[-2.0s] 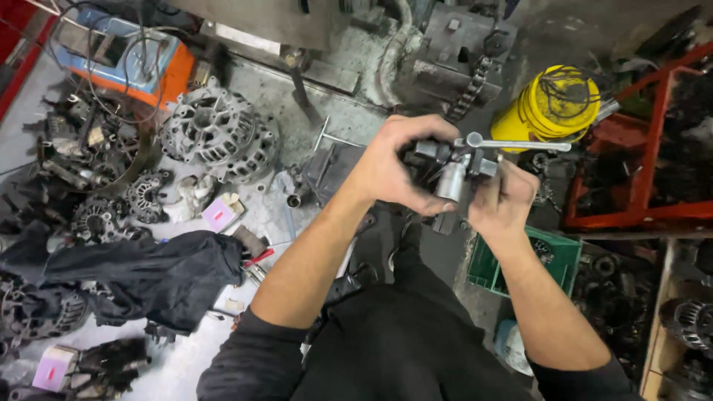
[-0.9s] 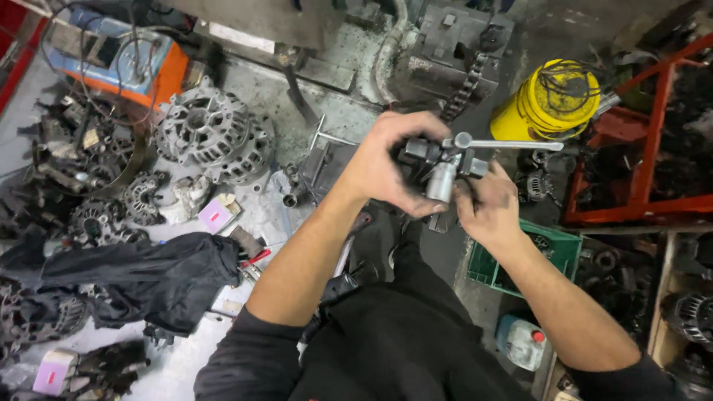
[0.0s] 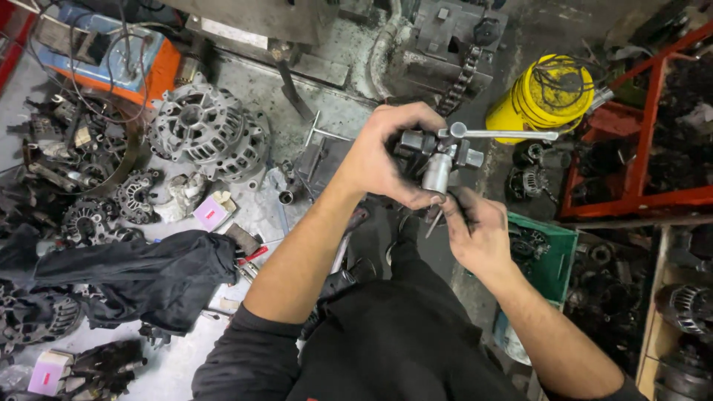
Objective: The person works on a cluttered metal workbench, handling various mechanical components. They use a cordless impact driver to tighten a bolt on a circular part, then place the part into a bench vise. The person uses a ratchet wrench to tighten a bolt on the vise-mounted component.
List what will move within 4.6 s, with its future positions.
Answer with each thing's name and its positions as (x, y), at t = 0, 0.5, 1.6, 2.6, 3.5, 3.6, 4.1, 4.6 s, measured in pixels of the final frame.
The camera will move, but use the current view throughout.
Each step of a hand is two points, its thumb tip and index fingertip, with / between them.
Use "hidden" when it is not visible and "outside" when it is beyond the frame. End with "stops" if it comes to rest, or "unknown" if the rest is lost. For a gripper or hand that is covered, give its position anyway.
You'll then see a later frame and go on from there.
metal bearing puller with sliding handle: (443, 153) (442, 149) (446, 154) (445, 152) (443, 147) (435, 151) (446, 160) (456, 162)
left hand: (436, 196)/(442, 134) (436, 190)/(443, 130) (435, 196)/(441, 134) (435, 198)/(440, 138) (430, 195)/(435, 136) (430, 195)/(433, 136) (437, 209)/(443, 146) (444, 190)/(447, 149)
right hand: (443, 198)/(447, 205) (446, 189)/(442, 199) (454, 176)/(460, 180) (440, 238)/(452, 196) (485, 110)/(475, 115) (471, 108)/(460, 126) (649, 103)/(634, 103) (462, 217)/(429, 172)

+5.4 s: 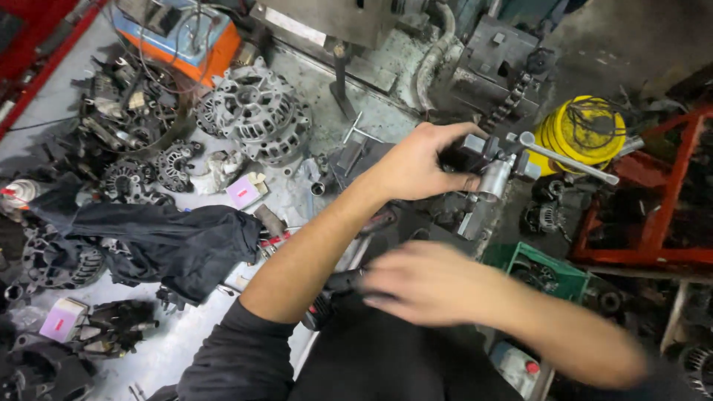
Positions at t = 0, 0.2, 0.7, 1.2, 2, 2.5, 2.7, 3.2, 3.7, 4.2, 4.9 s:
metal bearing puller with sliding handle: (501, 159) (493, 158) (489, 171) (499, 164) (488, 155) (478, 164) (488, 166) (496, 169) (501, 162) (499, 157) (510, 170)
left hand: (475, 190)/(485, 140) (474, 186)/(483, 144) (473, 186)/(479, 157) (478, 185)/(485, 146) (498, 183)/(479, 149) (478, 173)/(478, 140) (500, 193)/(475, 150) (498, 183)/(474, 156) (505, 197)/(476, 155) (517, 195)/(482, 155) (475, 206)/(480, 155)
right hand: (384, 300)/(380, 275) (521, 221)/(524, 179) (480, 162)/(466, 132) (532, 179)/(459, 121) (590, 211)/(518, 156) (473, 211)/(488, 165) (449, 125)/(483, 107) (538, 113)/(470, 125) (533, 166)/(563, 123) (567, 157)/(513, 125) (587, 128)/(582, 148)

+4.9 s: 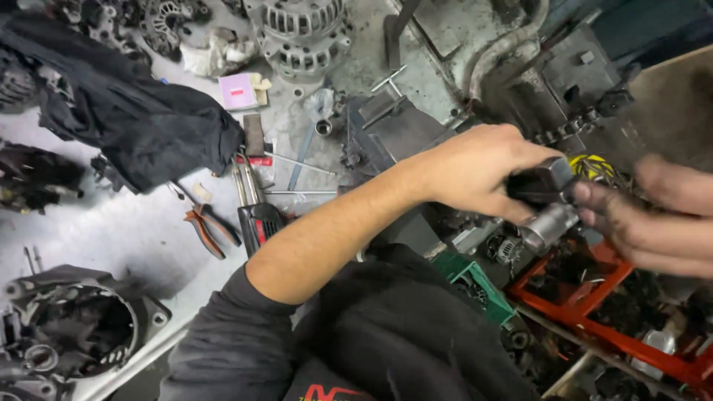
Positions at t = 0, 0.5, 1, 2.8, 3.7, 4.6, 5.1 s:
metal bearing puller with sliding handle: (561, 198) (566, 199) (577, 201) (594, 175) (569, 185) (575, 196) (559, 190)
left hand: (528, 217)/(561, 171) (534, 214)/(561, 185) (549, 216)/(569, 176) (559, 196)/(580, 148) (537, 210)/(566, 170) (536, 213)/(564, 167) (530, 210)/(564, 164)
right hand: (638, 192)/(626, 207) (551, 195)/(622, 194) (608, 211)/(568, 141) unknown

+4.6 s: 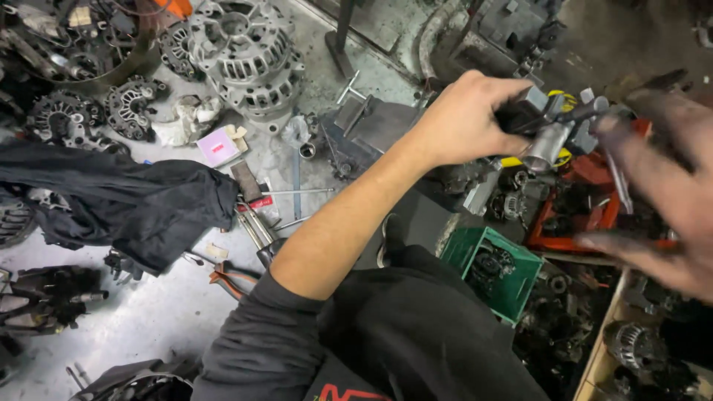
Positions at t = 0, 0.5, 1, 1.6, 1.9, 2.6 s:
metal bearing puller with sliding handle: (557, 120) (538, 120) (560, 139) (530, 118) (513, 125) (500, 129)
left hand: (526, 150)/(537, 96) (518, 149)/(534, 93) (514, 151)/(542, 89) (538, 154)/(524, 105) (526, 147)/(506, 109) (524, 153)/(496, 107)
right hand: (588, 208)/(619, 130) (550, 155)/(558, 143) (591, 128)/(552, 35) (560, 59)/(523, 31) (566, 101)/(588, 41) (524, 141)/(550, 109)

